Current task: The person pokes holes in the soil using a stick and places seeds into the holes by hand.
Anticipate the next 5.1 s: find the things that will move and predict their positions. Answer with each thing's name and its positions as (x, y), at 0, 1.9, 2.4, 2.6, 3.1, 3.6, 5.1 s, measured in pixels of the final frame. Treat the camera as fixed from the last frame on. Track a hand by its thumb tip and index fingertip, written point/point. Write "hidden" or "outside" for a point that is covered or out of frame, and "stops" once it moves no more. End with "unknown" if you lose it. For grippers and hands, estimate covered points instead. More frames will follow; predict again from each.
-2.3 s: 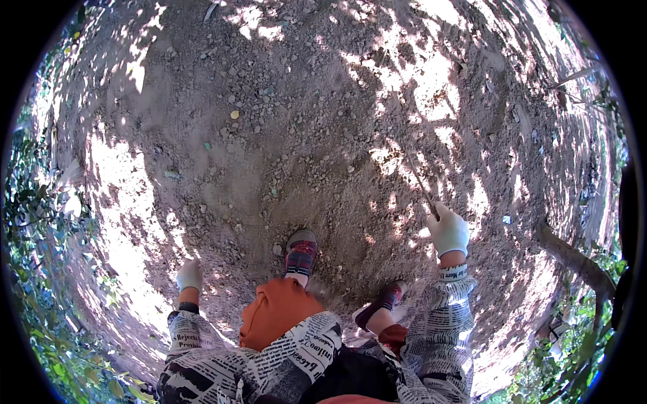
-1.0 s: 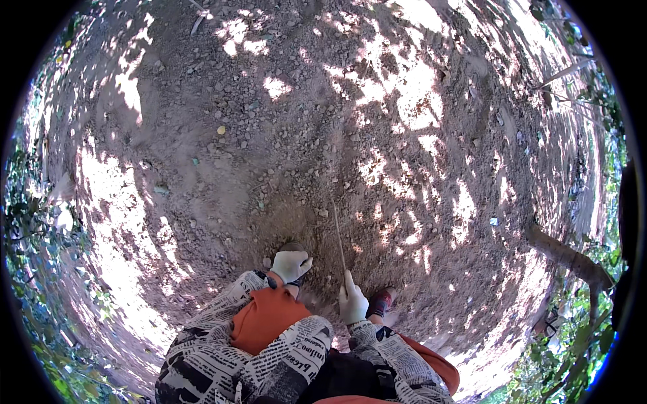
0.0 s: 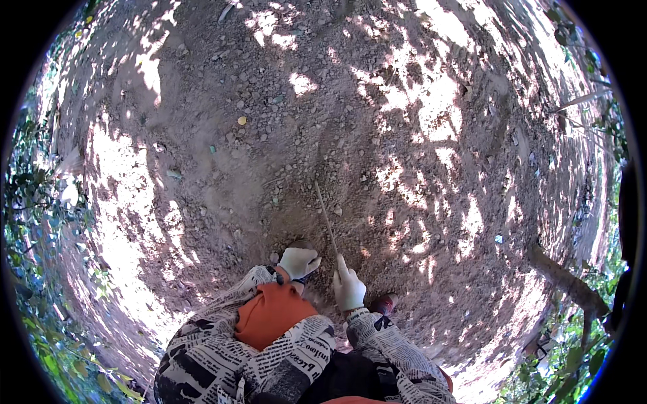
thin metal hand hoe: (327, 220) (296, 174) (369, 258) (382, 226) (414, 230) (415, 245) (447, 212)
right hand: (332, 270)/(337, 251) (320, 223)/(321, 203) (354, 299)/(367, 286) (366, 266)/(380, 254) (392, 267)/(404, 257) (389, 274)/(402, 266) (429, 245)/(437, 238)

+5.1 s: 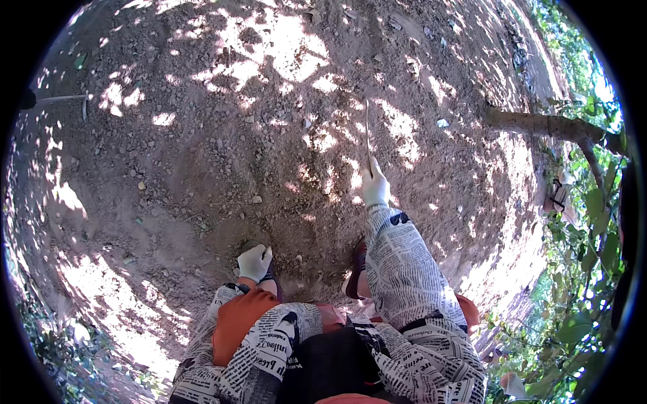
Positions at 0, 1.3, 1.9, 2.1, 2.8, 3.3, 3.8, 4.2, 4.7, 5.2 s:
thin metal hand hoe: (368, 131) (326, 200) (342, 159) (351, 158) (332, 169) (417, 190) (435, 137) (434, 180) (448, 145) (396, 125)
left hand: (273, 248)/(266, 255) (270, 246)/(264, 251) (275, 245)/(272, 245) (273, 249)/(270, 250) (268, 254)/(261, 262) stops
right hand: (370, 173)/(375, 162) (332, 242)/(338, 225) (360, 169)/(354, 164) (375, 172)/(367, 163) (374, 198)/(368, 182) (409, 226)/(415, 218) (421, 164)/(428, 158) (421, 209)/(429, 202) (430, 161)/(437, 156) (395, 157)/(401, 146)

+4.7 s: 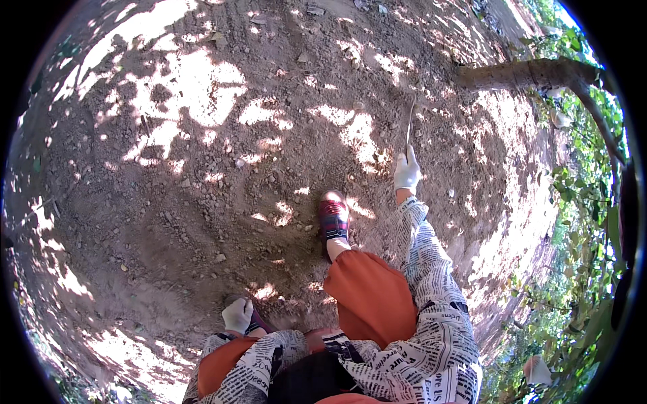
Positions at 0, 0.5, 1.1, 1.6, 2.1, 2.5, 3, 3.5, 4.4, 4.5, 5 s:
thin metal hand hoe: (409, 127) (338, 128) (332, 65) (284, 156) (283, 95) (249, 96) (241, 125) (243, 95) (287, 170) (288, 173) (275, 177)
left hand: (245, 303)/(240, 310) (248, 302)/(243, 307) (250, 302)/(245, 307) (249, 303)/(245, 307) (251, 302)/(246, 306) (251, 302)/(247, 306) (253, 301)/(248, 307) (252, 301)/(247, 305) (247, 295)/(244, 299) (248, 293)/(244, 297) (258, 311)/(267, 309)
right hand: (393, 153)/(401, 143) (346, 166)/(350, 150) (335, 102)/(340, 90) (315, 196)/(313, 175) (291, 129)/(294, 113) (271, 141)/(271, 121) (277, 169)/(271, 149) (271, 127)/(272, 113) (302, 190)/(305, 186) (301, 193)/(303, 187) (293, 190)/(296, 185)

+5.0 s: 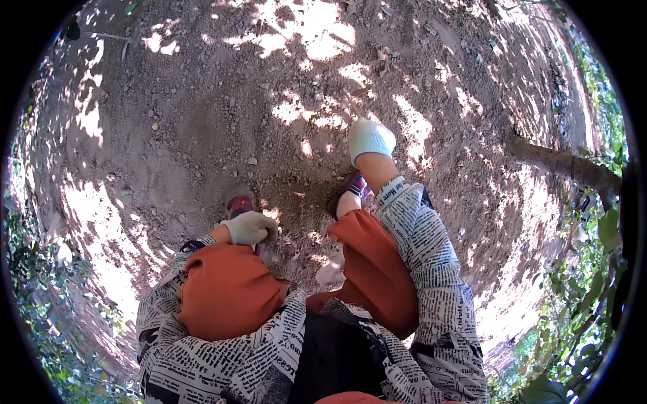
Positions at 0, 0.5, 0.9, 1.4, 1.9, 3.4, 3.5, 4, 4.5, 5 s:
thin metal hand hoe: (354, 119) (378, 116) (435, 118) (425, 112) (426, 116) (430, 118) (428, 115) (433, 133) (444, 58) (406, 136)
dry brown leaves: (385, 55) (385, 55) (385, 55) (389, 62) (350, 8) (219, 89) hidden hidden hidden hidden
left hand: (263, 224)/(271, 227) (264, 149)/(265, 147) (327, 64)/(340, 54) (381, 58)/(381, 56) (350, 11)/(342, 6) (215, 107)/(214, 97) (181, 176)/(176, 169) (219, 173)/(217, 163) (232, 144)/(231, 138) (235, 125)/(234, 122)
right hand: (362, 136)/(365, 135) (399, 147)/(397, 134) (455, 145)/(453, 139) (444, 147)/(443, 136) (443, 151)/(443, 141) (442, 153)/(443, 143) (444, 153)/(444, 143) (442, 170)/(445, 159) (438, 83)/(443, 79) (407, 172)/(413, 158)

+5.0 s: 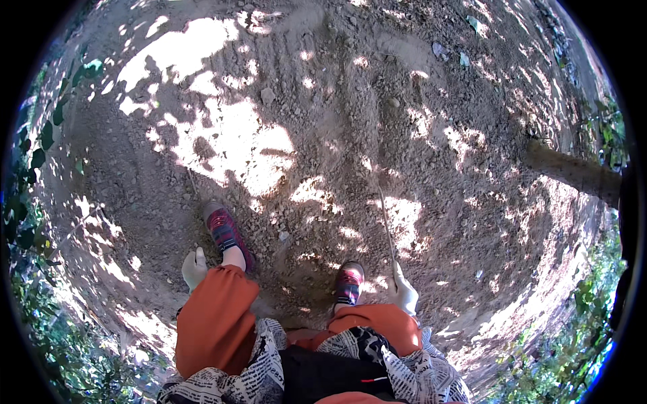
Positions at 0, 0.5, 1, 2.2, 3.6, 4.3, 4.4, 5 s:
thin metal hand hoe: (388, 230) (353, 71) (354, 221) (316, 102) (302, 161) (244, 145) (226, 141) (260, 185)
left hand: (225, 292)/(223, 285) (229, 237)/(226, 232) (233, 239)/(225, 237) (239, 233)/(229, 233) (243, 224)/(233, 228) stops
right hand: (393, 275)/(398, 258) (362, 129)/(368, 109) (374, 271)/(375, 252) (339, 154)/(338, 132) (305, 214)/(312, 196) (266, 195)/(268, 173) (250, 184)/(248, 164) (281, 239)/(278, 220)

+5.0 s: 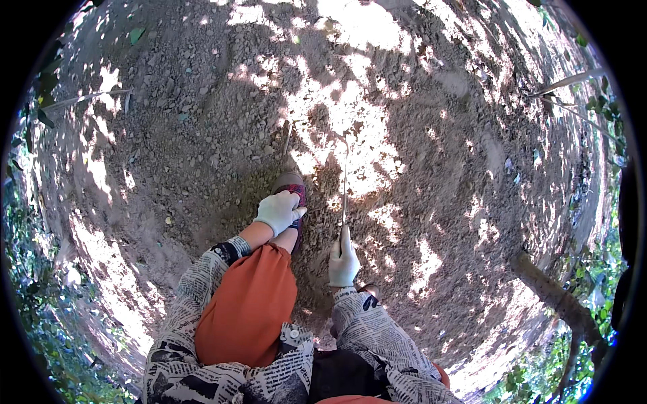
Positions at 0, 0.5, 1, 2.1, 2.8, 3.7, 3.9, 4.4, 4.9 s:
thin metal hand hoe: (346, 184) (341, 89) (315, 136) (275, 149) (275, 130) (267, 177) (252, 153) (201, 123) (244, 93)
small tan stone: hidden hidden hidden (265, 118) (223, 147) hidden hidden hidden hidden
left hand: (305, 210)/(291, 209) (309, 209)/(296, 207) (308, 210)/(295, 208) (257, 128)/(249, 119) (222, 158)/(216, 153) (216, 210)/(209, 213) (230, 204)/(214, 204) (230, 201)/(214, 203) (226, 204)/(211, 202)
right hand: (337, 241)/(347, 225) (340, 140)/(349, 122) (327, 192)/(330, 170) (295, 201)/(297, 179) (297, 183)/(299, 162) (301, 224)/(296, 201) (286, 195)/(281, 176) (229, 160)/(226, 143) (267, 139)/(268, 122)

